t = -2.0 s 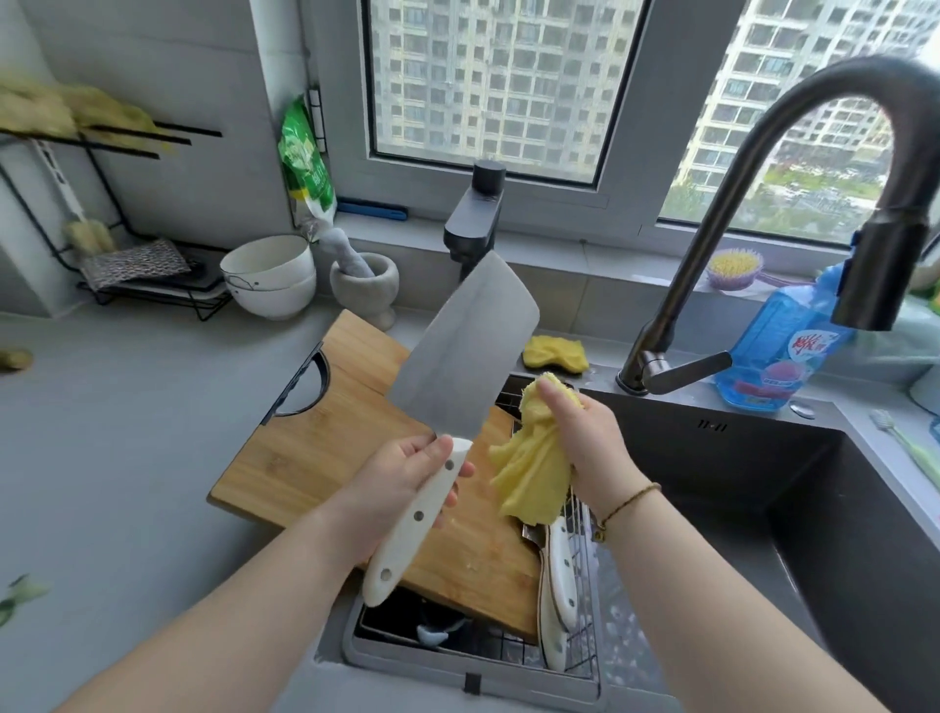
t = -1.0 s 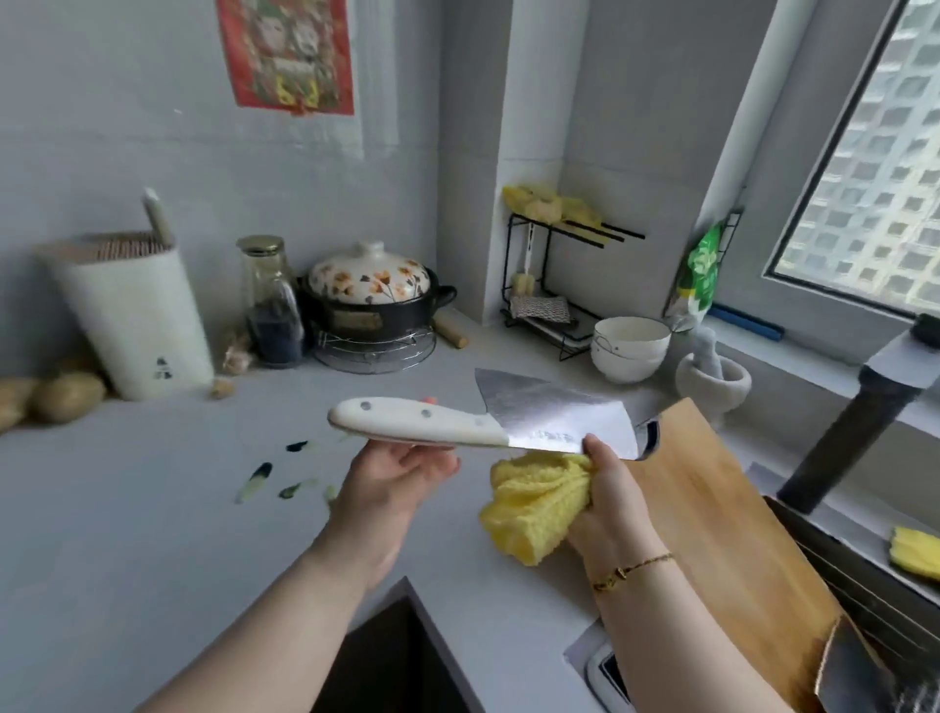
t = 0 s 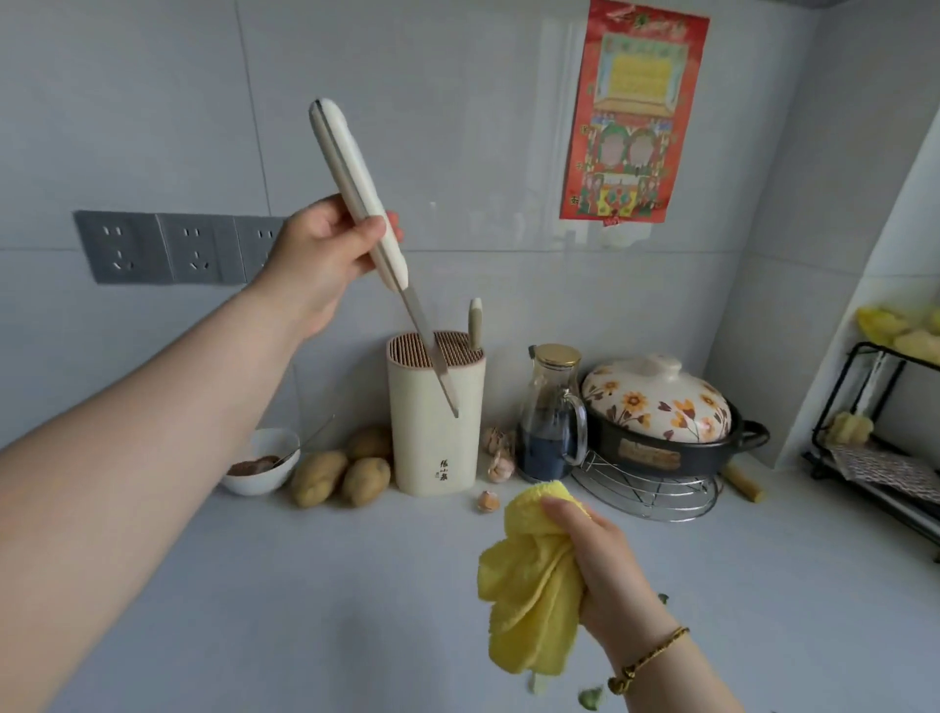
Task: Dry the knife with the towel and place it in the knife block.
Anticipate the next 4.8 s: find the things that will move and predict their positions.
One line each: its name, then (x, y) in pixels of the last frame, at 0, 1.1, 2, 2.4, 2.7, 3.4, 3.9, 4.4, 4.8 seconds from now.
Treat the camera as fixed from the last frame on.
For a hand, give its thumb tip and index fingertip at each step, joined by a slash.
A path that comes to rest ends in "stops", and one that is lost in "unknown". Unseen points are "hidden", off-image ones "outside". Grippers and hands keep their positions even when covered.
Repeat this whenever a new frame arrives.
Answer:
large white-handled cleaver: (391, 268) (453, 232) (453, 310) (449, 308) (449, 308) hidden hidden hidden hidden
yellow towel: (532, 581) (543, 507) (548, 511) (572, 528) (628, 596) hidden hidden hidden hidden
left hand: (379, 220)/(386, 208) (448, 192)/(452, 179) (457, 315)/(448, 303) (428, 317)/(425, 307) (492, 375)/(504, 359) outside unknown
right hand: (534, 500)/(527, 513) (543, 458)/(534, 467) (546, 465)/(536, 472) (559, 488)/(562, 474) (631, 531)/(625, 535) unknown

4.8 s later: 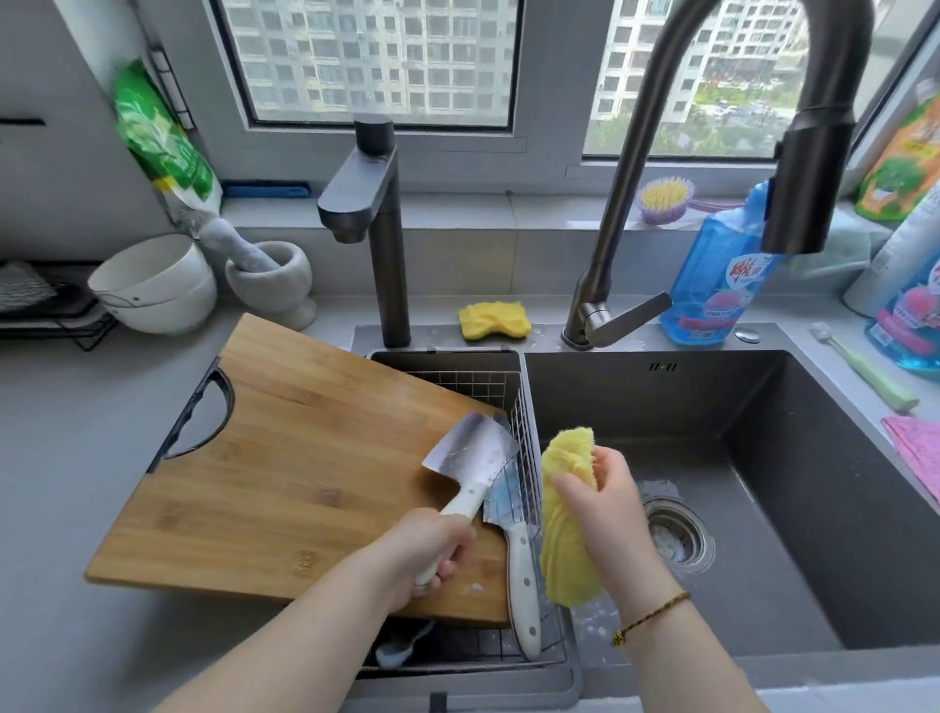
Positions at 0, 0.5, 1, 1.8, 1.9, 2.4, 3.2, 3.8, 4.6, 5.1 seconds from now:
smaller white-handled cleaver: (468, 492) (420, 481) (416, 469) (414, 440) (418, 444) (376, 438) (377, 437) (365, 431) (371, 405) (354, 465)
yellow towel: (568, 517) (469, 387) (455, 391) (465, 469) (458, 478) (394, 394) (457, 384) (464, 374) (345, 474) (414, 463)
left hand: (471, 536)/(468, 539) (402, 557)/(387, 543) (396, 542)/(390, 524) (398, 518)/(397, 510) (398, 518)/(393, 515) (372, 452)/(389, 480) (321, 501)/(401, 491) (313, 486)/(389, 486) (327, 429)/(361, 472) (332, 464)/(343, 483)
right hand: (546, 472)/(562, 448) (479, 388)/(467, 363) (441, 404)/(423, 385) (462, 396)/(460, 403) (449, 408)/(452, 410) (370, 431)/(364, 390) (461, 355)/(445, 326) (474, 353)/(459, 319) (388, 468)/(322, 449) (376, 435)/(360, 409)

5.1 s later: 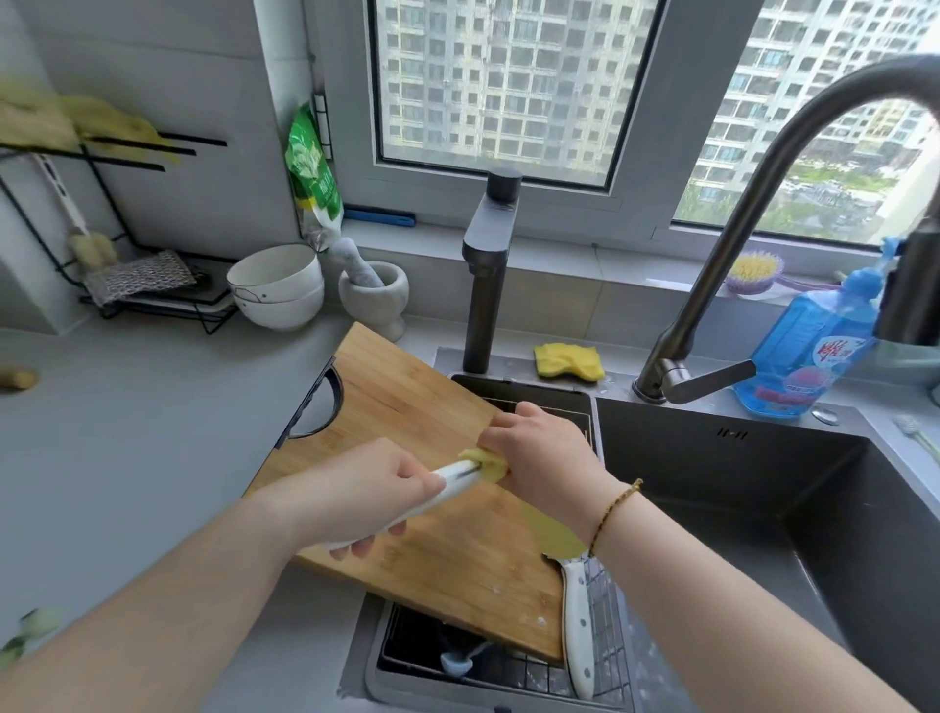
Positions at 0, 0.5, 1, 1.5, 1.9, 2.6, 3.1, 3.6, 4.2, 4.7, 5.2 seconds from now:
smaller white-handled cleaver: (463, 473) (340, 405) outside hidden hidden hidden hidden hidden hidden hidden hidden
yellow towel: (507, 482) (430, 485) (178, 589) outside hidden outside outside outside hidden outside (617, 646)
left hand: (449, 468)/(452, 487) (351, 340)/(325, 352) outside unknown
right hand: (477, 450)/(463, 424) (391, 401)/(402, 396) (119, 566)/(130, 539) outside unknown

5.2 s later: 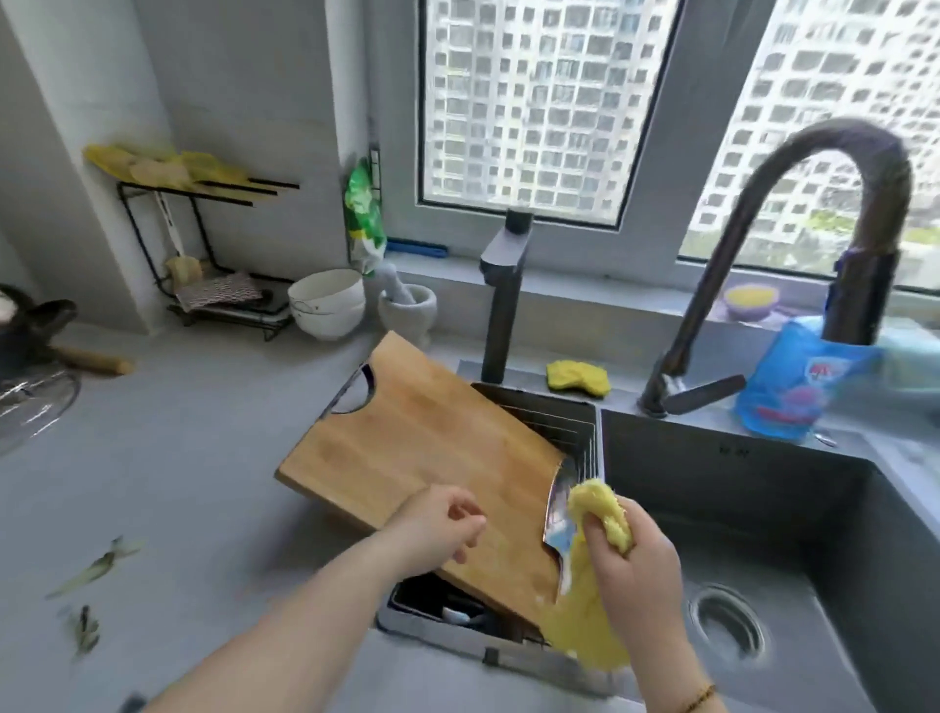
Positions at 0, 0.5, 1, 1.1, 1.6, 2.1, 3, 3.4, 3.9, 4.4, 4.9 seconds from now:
white-handled chef's knife: (562, 537) (584, 541) (580, 536) (575, 532) (561, 501) (528, 478) (501, 461) (500, 453) (509, 442) (502, 427) (502, 446)
yellow towel: (586, 576) (665, 606) (660, 612) (663, 614) (663, 611) (605, 512) (502, 476) (505, 471) (536, 503) (526, 433) (561, 412)
left hand: (482, 509)/(487, 512) (590, 636)/(557, 593) (579, 634)/(559, 562) (572, 626)/(557, 556) (528, 548)/(519, 530) (497, 513)/(491, 543) (470, 527)/(468, 518) (473, 527)/(468, 514) (479, 536)/(469, 509) (485, 466)/(495, 477) (474, 477)/(491, 518)
right hand: (577, 511)/(578, 522) (661, 556)/(653, 556) (658, 568)/(649, 568) (662, 571)/(652, 569) (656, 568)/(649, 562) (589, 485)/(596, 472) (492, 467)/(493, 452) (480, 468)/(479, 457) (544, 433)/(534, 438) (508, 418)/(525, 401) (572, 396)/(568, 371)

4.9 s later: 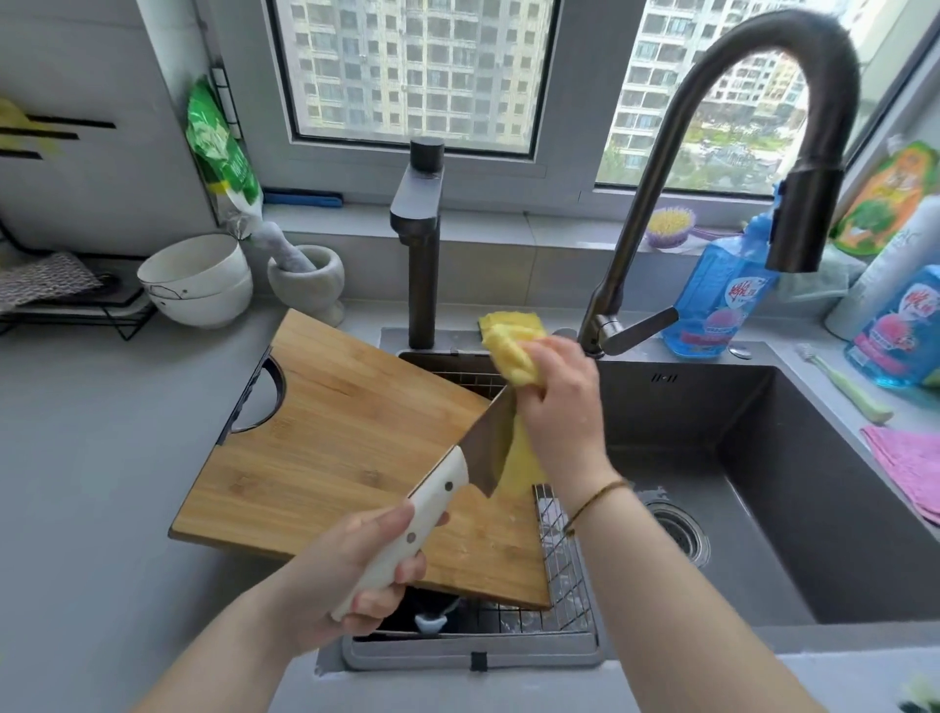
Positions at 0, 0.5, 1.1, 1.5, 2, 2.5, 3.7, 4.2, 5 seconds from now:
white-handled chef's knife: (467, 463) (450, 456) (451, 438) (448, 436) (445, 479) (428, 487) hidden hidden hidden
yellow towel: (514, 385) (461, 434) (436, 481) (448, 461) (487, 460) (458, 454) hidden hidden hidden
left hand: (436, 501)/(457, 526) (407, 476)/(455, 511) (412, 470)/(435, 500) (411, 457)/(440, 496) (421, 479)/(418, 491) (409, 491)/(387, 472) unknown
right hand: (524, 366)/(516, 337) (453, 434)/(446, 407) (450, 485)/(414, 472) (464, 465)/(426, 450) (486, 475)/(463, 436) (462, 477)/(452, 441) unknown

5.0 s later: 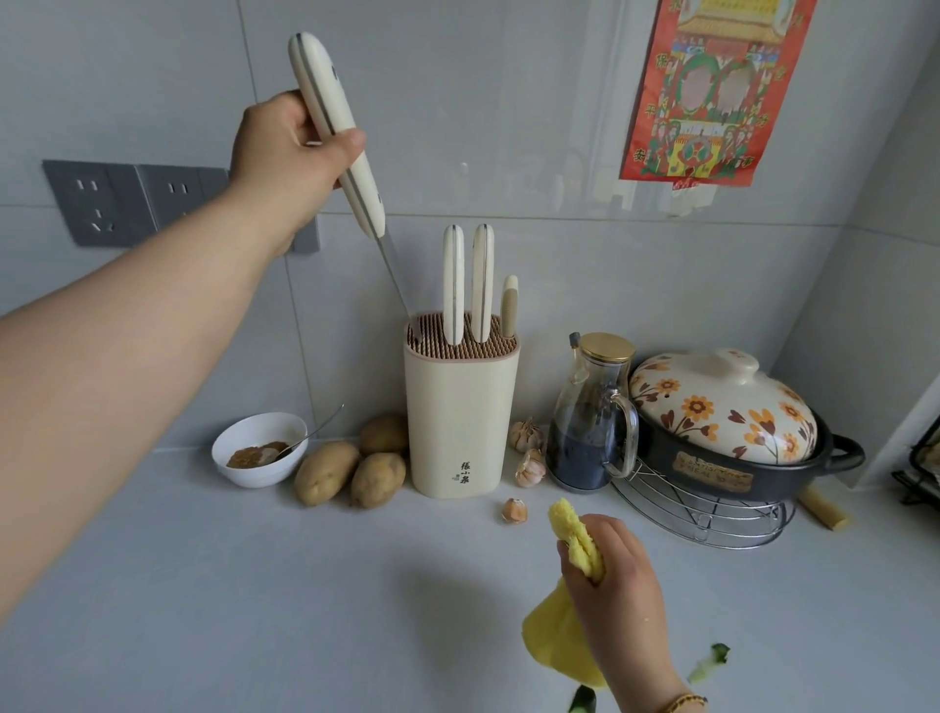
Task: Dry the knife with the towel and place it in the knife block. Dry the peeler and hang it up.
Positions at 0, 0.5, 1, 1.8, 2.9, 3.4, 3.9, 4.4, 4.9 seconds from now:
white-handled chef's knife: (364, 198) (423, 257) (421, 285) hidden hidden hidden hidden hidden hidden
yellow towel: (566, 603) (555, 589) (555, 569) outside hidden hidden hidden hidden hidden
left hand: (356, 124)/(349, 111) (438, 231)/(427, 226) (431, 271)/(424, 270) (919, 679)/outside outside outside outside unknown
right hand: (560, 545)/(559, 533) (548, 544)/(551, 515) (549, 523)/(547, 505) outside unknown

